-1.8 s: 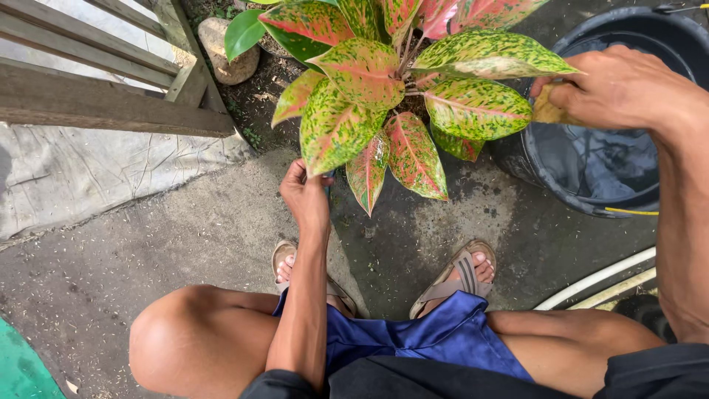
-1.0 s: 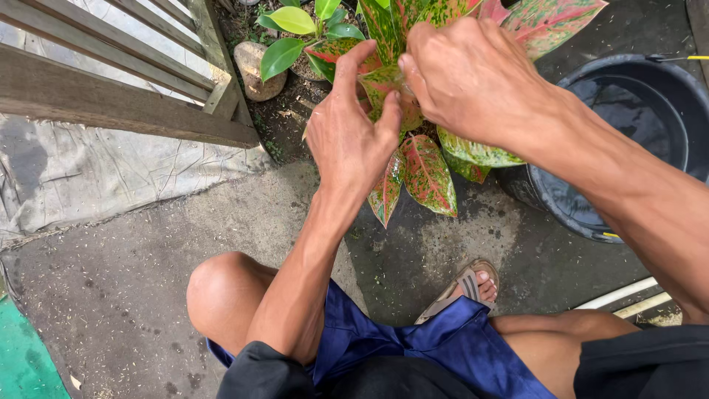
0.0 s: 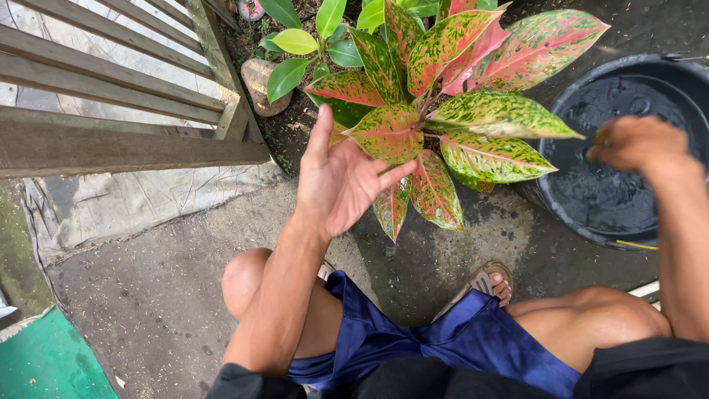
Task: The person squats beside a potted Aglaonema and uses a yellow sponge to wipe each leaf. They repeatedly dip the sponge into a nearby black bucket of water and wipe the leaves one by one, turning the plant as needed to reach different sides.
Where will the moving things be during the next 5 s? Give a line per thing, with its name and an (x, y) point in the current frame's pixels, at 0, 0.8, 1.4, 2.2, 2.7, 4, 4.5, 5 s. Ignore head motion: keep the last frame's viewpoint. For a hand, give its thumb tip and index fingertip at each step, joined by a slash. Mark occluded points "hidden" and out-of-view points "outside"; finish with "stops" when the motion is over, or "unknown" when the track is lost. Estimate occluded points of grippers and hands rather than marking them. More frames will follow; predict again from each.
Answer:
yellow sponge: (602, 137) (390, 145) (396, 154) (378, 153) (365, 152) (412, 174) (420, 122) (389, 130)
left hand: (323, 107)/(393, 107) (361, 97)/(420, 106) (354, 104)/(408, 105) (342, 107)/(408, 109) (342, 110)/(408, 109) (403, 139)/(415, 131) (404, 104)/(401, 120) (393, 91)/(414, 111)
right hand: (601, 155)/(615, 142) (409, 169)/(404, 142) (417, 165)/(406, 139) (404, 164)/(390, 134) (387, 171)/(374, 144) (423, 165)/(413, 164) (428, 118)/(428, 109) (397, 140)/(399, 115)

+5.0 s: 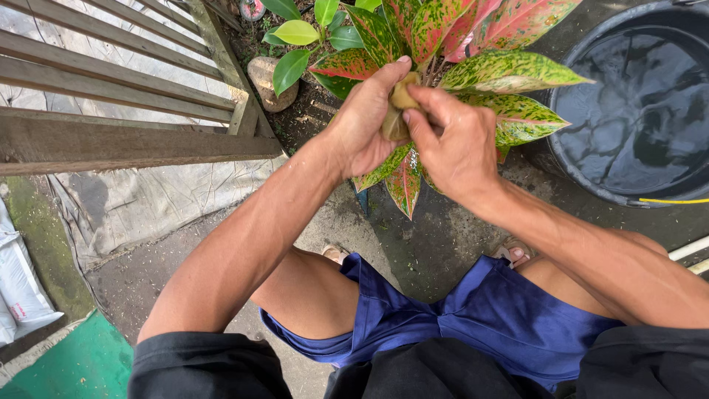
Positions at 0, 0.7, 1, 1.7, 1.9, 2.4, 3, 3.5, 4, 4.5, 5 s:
yellow sponge: (401, 102) (473, 129) (456, 135) (431, 117) (484, 129) (598, 95) hidden hidden hidden hidden (576, 178)
potted Aglaonema plant: (428, 83) (428, 83) (428, 83) (428, 83) (428, 83) (428, 83) (434, 97) (413, 100) (410, 114) (404, 143) (399, 129)
left hand: (403, 63)/(426, 82) (419, 130)/(423, 113) (412, 162)/(391, 108) (404, 156)/(395, 117) (395, 170)/(382, 131) (300, 203)/(301, 199) (397, 165)/(401, 156) (383, 159)/(386, 149) (361, 133)/(365, 127) (346, 214)/(338, 212) (408, 232)/(372, 182)
right hand: (410, 112)/(410, 86) (499, 127)/(491, 104) (476, 135)/(465, 109) (443, 132)/(429, 108) (509, 134)/(496, 118) (615, 89)/(604, 77) (479, 90)/(487, 91) (443, 148)/(441, 140) (443, 198)/(436, 176) (456, 192)/(443, 169) (582, 177)/(566, 162)

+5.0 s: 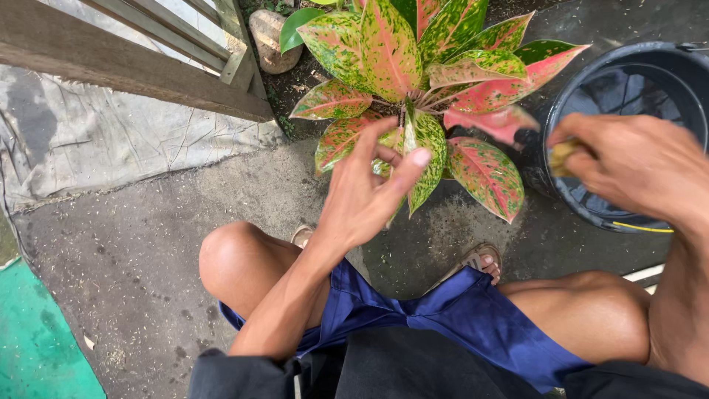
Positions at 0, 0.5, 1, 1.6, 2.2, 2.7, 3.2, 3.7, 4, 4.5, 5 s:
yellow sponge: (563, 157) (433, 120) (368, 146) (398, 113) (351, 155) (386, 145) (368, 188) (409, 110) (357, 137) (386, 163) (361, 205)
left hand: (420, 166)/(389, 126) (380, 145)/(396, 112) (357, 142)/(380, 108) (356, 148)/(379, 110) (336, 137)/(374, 102) (353, 145)/(384, 123) (348, 141)/(374, 105) (351, 144)/(378, 109) (341, 132)/(377, 101) (369, 141)/(388, 109) (346, 125)/(378, 92)
right hand: (568, 155)/(556, 144) (447, 135)/(441, 104) (404, 149)/(379, 131) (410, 128)/(402, 106) (403, 169)/(361, 154) (416, 161)/(386, 142) (409, 197)/(381, 178) (434, 124)/(419, 105) (388, 153)/(361, 133) (414, 170)/(392, 154) (389, 227)/(364, 204)

